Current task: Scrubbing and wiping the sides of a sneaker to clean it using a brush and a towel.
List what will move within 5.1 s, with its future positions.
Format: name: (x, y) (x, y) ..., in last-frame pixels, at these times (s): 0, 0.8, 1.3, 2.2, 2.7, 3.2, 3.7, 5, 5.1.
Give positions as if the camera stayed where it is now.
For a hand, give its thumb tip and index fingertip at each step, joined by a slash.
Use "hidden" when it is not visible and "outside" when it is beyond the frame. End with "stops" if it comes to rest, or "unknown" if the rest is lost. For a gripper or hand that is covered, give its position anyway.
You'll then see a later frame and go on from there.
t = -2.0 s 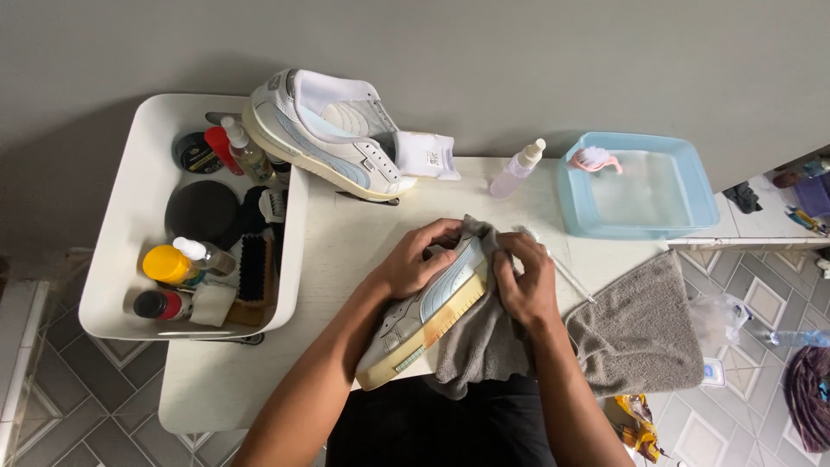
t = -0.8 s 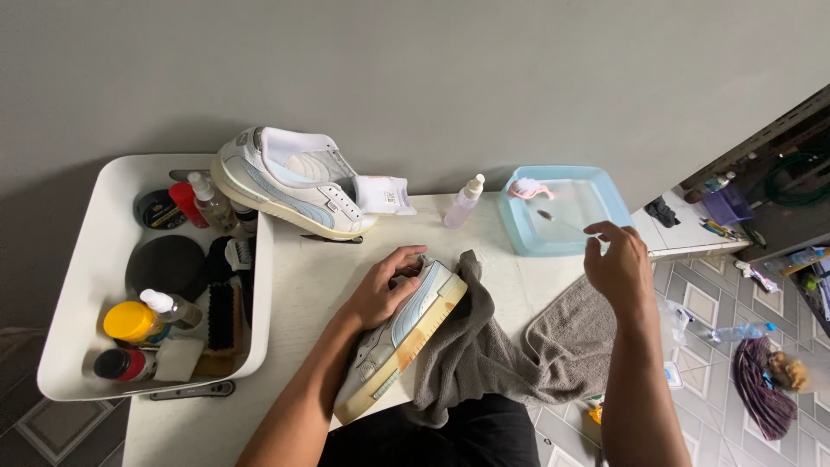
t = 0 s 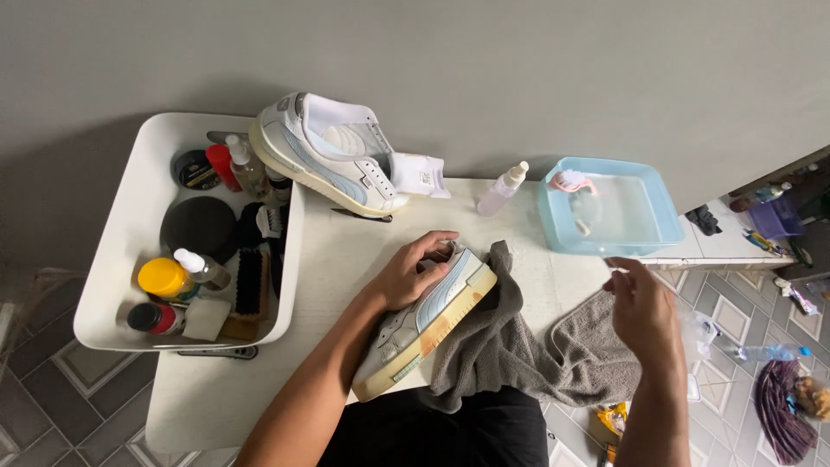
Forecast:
white toothbrush: (599, 252) (490, 286) (503, 283) (497, 279) (468, 299) (483, 275) (472, 290) (490, 281) (499, 275)
right hand: (621, 275)/(610, 260) (506, 295)/(489, 287) (515, 288)/(503, 272) (521, 293)/(510, 276) (495, 316)/(479, 297) (517, 291)/(503, 281) (504, 297)/(489, 285) (516, 294)/(506, 282) (525, 288)/(518, 277)

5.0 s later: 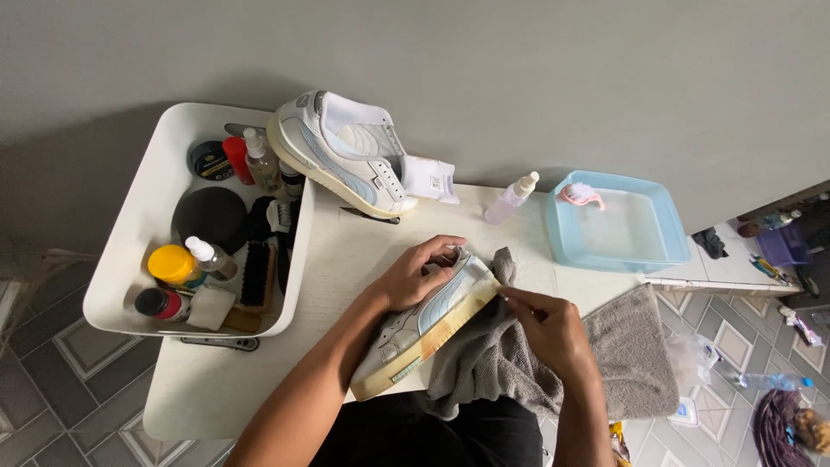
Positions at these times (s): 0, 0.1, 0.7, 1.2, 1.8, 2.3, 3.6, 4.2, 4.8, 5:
white sneaker with blue stripe and stained sole: (425, 323) (424, 325) (425, 328) (423, 327) (414, 337) (413, 339) (414, 341) (417, 332) (415, 334) (412, 338)
gray towel: (532, 363) (532, 363) (519, 357) (534, 338) (551, 358) stops
white toothbrush: (498, 287) (507, 284) (554, 278) stops
right hand: (519, 306)/(510, 294) (528, 301)/(521, 290) (502, 308)/(512, 318) (526, 326)/(534, 322) (480, 308)/(468, 298) (484, 324)/(458, 310) (488, 319)/(467, 302) (495, 306)/(480, 294) (498, 309)/(481, 294) (478, 326)/(457, 308)

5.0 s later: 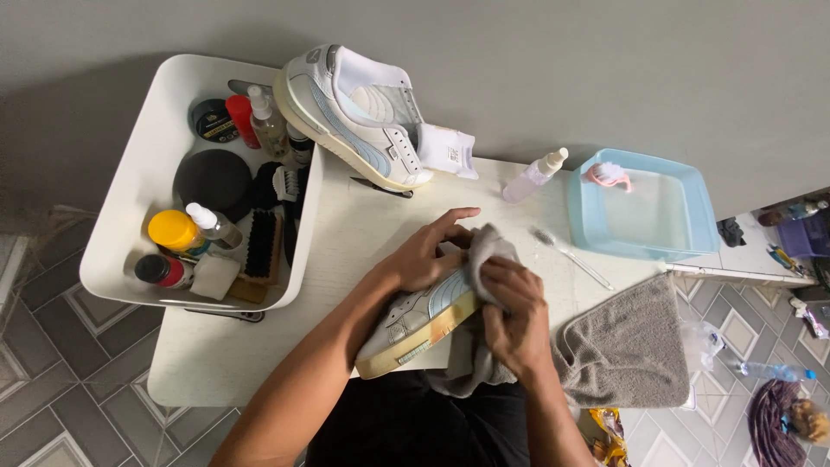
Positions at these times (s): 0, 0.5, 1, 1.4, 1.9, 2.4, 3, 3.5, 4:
white sneaker with blue stripe and stained sole: (423, 315) (426, 312) (432, 308) (432, 307) (421, 320) (428, 314) (442, 309) (451, 310) (451, 310)
gray towel: (571, 344) (573, 341) (577, 340) (577, 340) (572, 342) (579, 342) (580, 344) (580, 344) (599, 356)
left hand: (466, 259)/(484, 214) (462, 258)/(483, 211) (466, 257)/(481, 209) (465, 256)/(479, 208) (462, 255)/(481, 206) (468, 260)/(483, 212) (481, 262)/(483, 219) outside/(622, 447) (641, 465)/(667, 417)
right hand: (493, 306)/(471, 287) (506, 294)/(485, 277) (520, 280)/(502, 262) (513, 278)/(498, 257) (486, 316)/(464, 301) (511, 290)/(493, 272) (575, 347)/(584, 320) (542, 403)/(537, 410) (522, 421)/(516, 427)

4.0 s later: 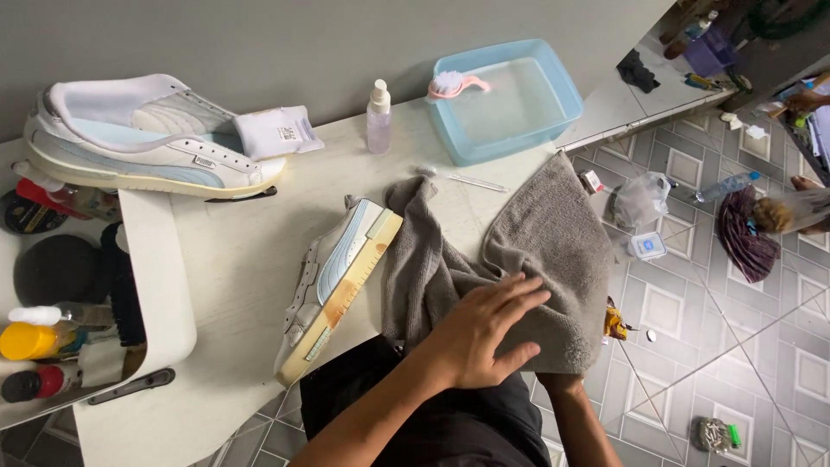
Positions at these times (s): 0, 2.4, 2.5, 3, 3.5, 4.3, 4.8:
white sneaker with blue stripe and stained sole: (337, 288) (337, 288) (337, 288) (336, 296) (293, 311) (280, 344) (301, 348)
gray towel: (508, 259) (493, 267) (493, 269) (462, 278) (457, 279) (429, 270) (437, 276)
left hand: (536, 348)/(548, 294) (439, 389)/(453, 353) (396, 393)/(410, 359) (349, 236)/(325, 256) (273, 287)/(284, 296) (243, 332)/(256, 342) (290, 314)/(304, 324)
right hand: (498, 341)/(498, 348) (564, 372)/(557, 385) (566, 345)/(559, 360) (436, 312)/(432, 263) (359, 303)/(343, 256) (341, 293)/(345, 286) (433, 260)/(429, 241)

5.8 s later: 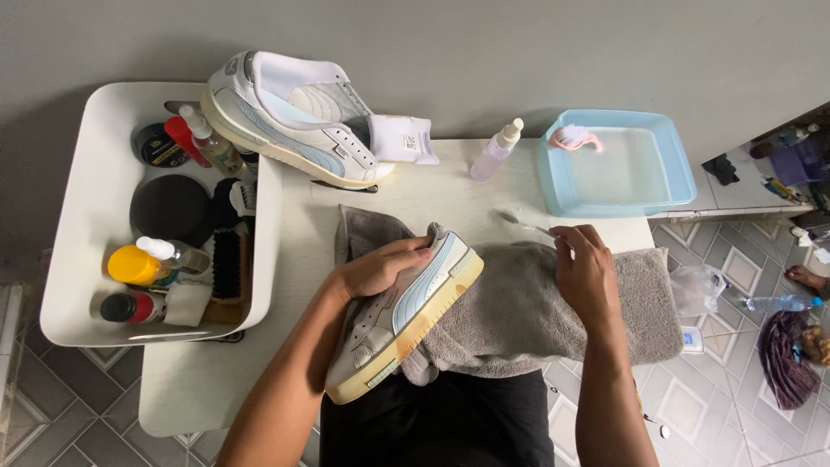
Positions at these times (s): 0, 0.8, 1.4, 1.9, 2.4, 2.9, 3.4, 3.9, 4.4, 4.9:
white toothbrush: (537, 228) (605, 179) (618, 209) (604, 219) (537, 262) (479, 276) (451, 297) (478, 270) (438, 315) (477, 276)
left hand: (430, 252)/(448, 244) (429, 270)/(430, 281) (473, 410)/(507, 396) unknown
right hand: (564, 243)/(554, 234) (630, 191)/(620, 184) (626, 239)/(623, 219) (617, 245)/(611, 227) (550, 284)/(542, 269) (506, 297)/(495, 287) (481, 311)/(471, 304) (492, 291)/(487, 293) (470, 323)/(465, 328) (490, 293)/(484, 297)

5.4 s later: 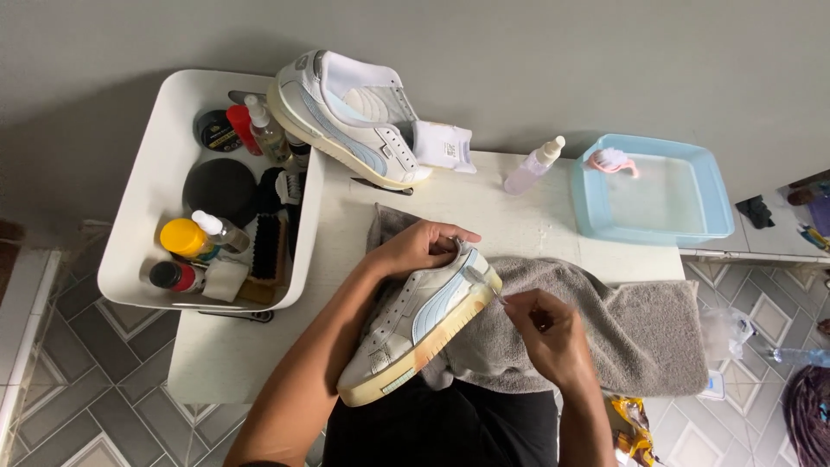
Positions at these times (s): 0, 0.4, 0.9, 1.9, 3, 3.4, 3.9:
white toothbrush: (494, 292) (495, 288) (488, 311) (477, 305) (497, 285) (503, 288) (505, 290)

